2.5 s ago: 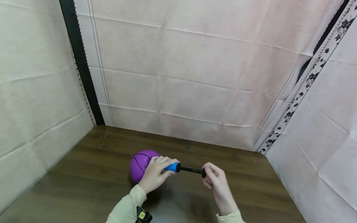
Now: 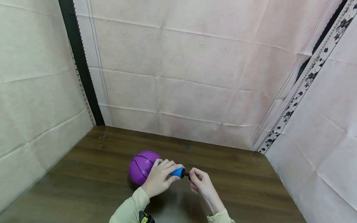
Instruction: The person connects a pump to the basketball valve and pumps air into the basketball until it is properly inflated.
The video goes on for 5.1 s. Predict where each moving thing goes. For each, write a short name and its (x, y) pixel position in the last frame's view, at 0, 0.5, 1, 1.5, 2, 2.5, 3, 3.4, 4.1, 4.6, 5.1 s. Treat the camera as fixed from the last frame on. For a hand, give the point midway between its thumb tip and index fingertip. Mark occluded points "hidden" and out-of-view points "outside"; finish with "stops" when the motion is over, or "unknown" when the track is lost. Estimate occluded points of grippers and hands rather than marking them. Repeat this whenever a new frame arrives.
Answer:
blue and black hand pump: (180, 172) (172, 166) (179, 171) (173, 165) (179, 170) (173, 164) (178, 169) (174, 165) (178, 169) (176, 166) (181, 170)
left hand: (182, 172) (174, 166) (181, 172) (175, 166) (181, 170) (174, 164) (180, 169) (175, 165) (180, 169) (178, 167) (183, 170)
right hand: (188, 176) (205, 175) (187, 175) (202, 174) (188, 173) (210, 170) (189, 172) (212, 172) (191, 173) (208, 170) (192, 172)

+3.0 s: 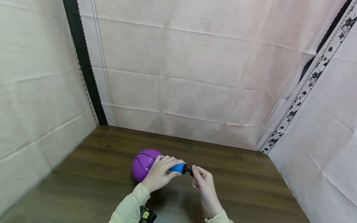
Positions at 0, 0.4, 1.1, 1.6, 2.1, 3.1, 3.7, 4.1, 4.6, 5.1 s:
right hand: (193, 171) (215, 172) (194, 173) (212, 170) (195, 172) (195, 171) (202, 170) (209, 171) stops

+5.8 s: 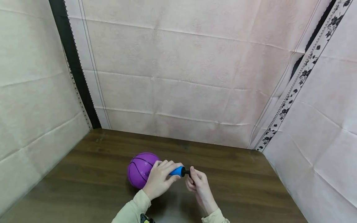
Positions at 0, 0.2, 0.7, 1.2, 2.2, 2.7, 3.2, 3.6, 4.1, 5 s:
purple basketball: (143, 170) (141, 169) (139, 168) (142, 169) (141, 168) (138, 168) (139, 168) (135, 167) (140, 168) (141, 168)
blue and black hand pump: (180, 171) (177, 171) (172, 166) (178, 171) (175, 170) (171, 168) (173, 168) (169, 165) (175, 169) (177, 170)
left hand: (181, 170) (178, 170) (175, 166) (178, 171) (176, 171) (174, 168) (174, 169) (171, 165) (176, 169) (178, 170)
right hand: (191, 175) (189, 176) (203, 173) (192, 176) (191, 177) (192, 176) (197, 175) (199, 172) (190, 175) (191, 176)

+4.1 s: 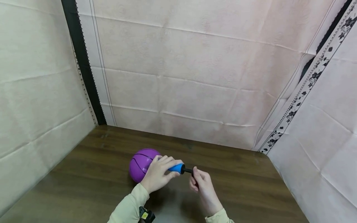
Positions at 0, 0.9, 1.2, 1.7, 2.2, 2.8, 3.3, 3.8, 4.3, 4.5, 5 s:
blue and black hand pump: (180, 168) (181, 169) (172, 163) (180, 170) (174, 164) (182, 170) (177, 165) (182, 170) (173, 163) (177, 166) (177, 165)
left hand: (181, 168) (183, 169) (174, 163) (182, 169) (177, 164) (184, 170) (179, 165) (184, 170) (175, 163) (179, 166) (178, 166)
right hand: (194, 175) (196, 175) (210, 174) (192, 176) (211, 174) (193, 176) (212, 175) (193, 176) (208, 174) (198, 174) (206, 175)

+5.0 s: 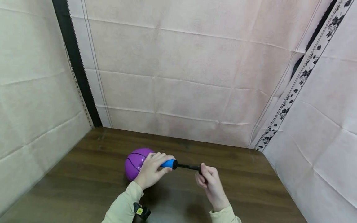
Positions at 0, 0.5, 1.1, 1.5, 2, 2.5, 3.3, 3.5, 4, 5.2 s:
right hand: (201, 173) (191, 173) (209, 170) (192, 174) (205, 171) (191, 174) (196, 173) (189, 174) (205, 171) (197, 173)

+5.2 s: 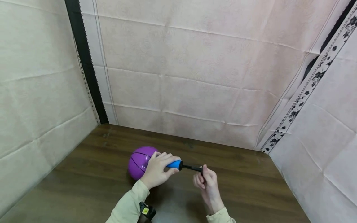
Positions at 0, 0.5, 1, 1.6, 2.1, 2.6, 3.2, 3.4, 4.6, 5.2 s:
right hand: (203, 174) (207, 174) (197, 174) (209, 173) (192, 176) (209, 177) (190, 177) (194, 177) (211, 173) (194, 176)

